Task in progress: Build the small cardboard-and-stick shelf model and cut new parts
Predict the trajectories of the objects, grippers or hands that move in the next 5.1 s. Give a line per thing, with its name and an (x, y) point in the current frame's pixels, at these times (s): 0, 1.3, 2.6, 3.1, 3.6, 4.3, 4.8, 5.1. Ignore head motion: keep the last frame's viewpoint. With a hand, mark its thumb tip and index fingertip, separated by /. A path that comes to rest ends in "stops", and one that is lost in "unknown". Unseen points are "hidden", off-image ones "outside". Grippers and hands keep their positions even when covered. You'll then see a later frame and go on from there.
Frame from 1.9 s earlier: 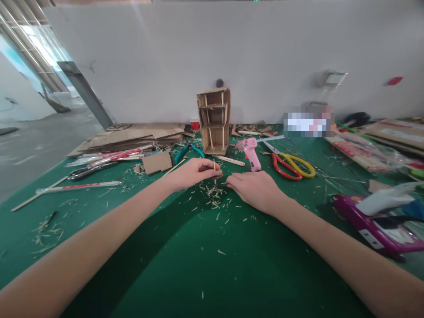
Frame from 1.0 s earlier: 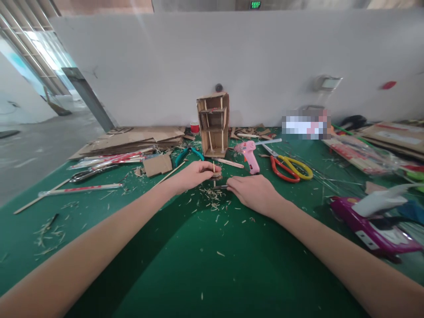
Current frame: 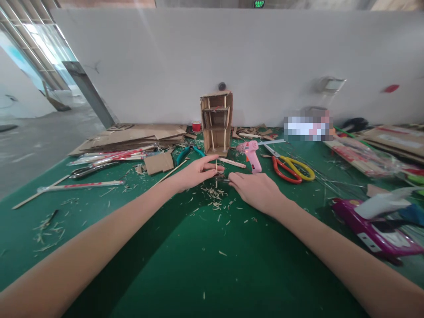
left hand: (218, 172)/(220, 156) (219, 175)/(226, 171) (217, 175)/(226, 173) (220, 175)/(227, 173) (221, 176)/(225, 173) (218, 176)/(224, 172) stops

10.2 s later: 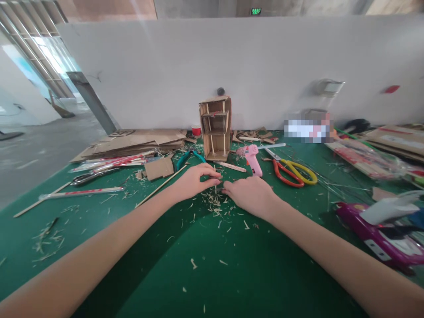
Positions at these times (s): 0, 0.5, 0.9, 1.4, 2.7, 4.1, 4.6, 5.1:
left hand: (220, 182)/(223, 179) (217, 182)/(220, 179) (212, 184)/(218, 180) (215, 184)/(217, 181) (215, 185)/(216, 182) (213, 185)/(220, 179) stops

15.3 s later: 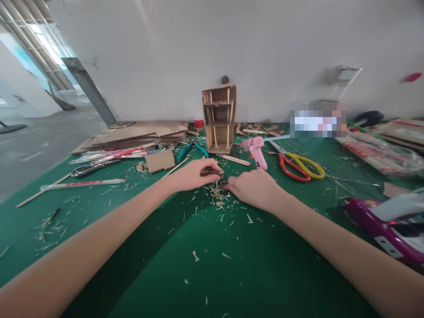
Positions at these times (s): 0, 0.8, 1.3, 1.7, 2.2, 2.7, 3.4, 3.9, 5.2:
short thin wooden stick: (217, 178) (217, 178) (217, 179) (217, 185) (217, 186) (217, 185) (218, 187) (217, 185) (215, 184)
left hand: (219, 178)/(220, 175) (221, 179)/(222, 177) (221, 180)/(223, 177) (224, 180)/(222, 176) (227, 181)/(221, 178) (227, 180)/(221, 178) (227, 176)/(217, 178) (225, 177)/(220, 177) (212, 181)/(214, 178)

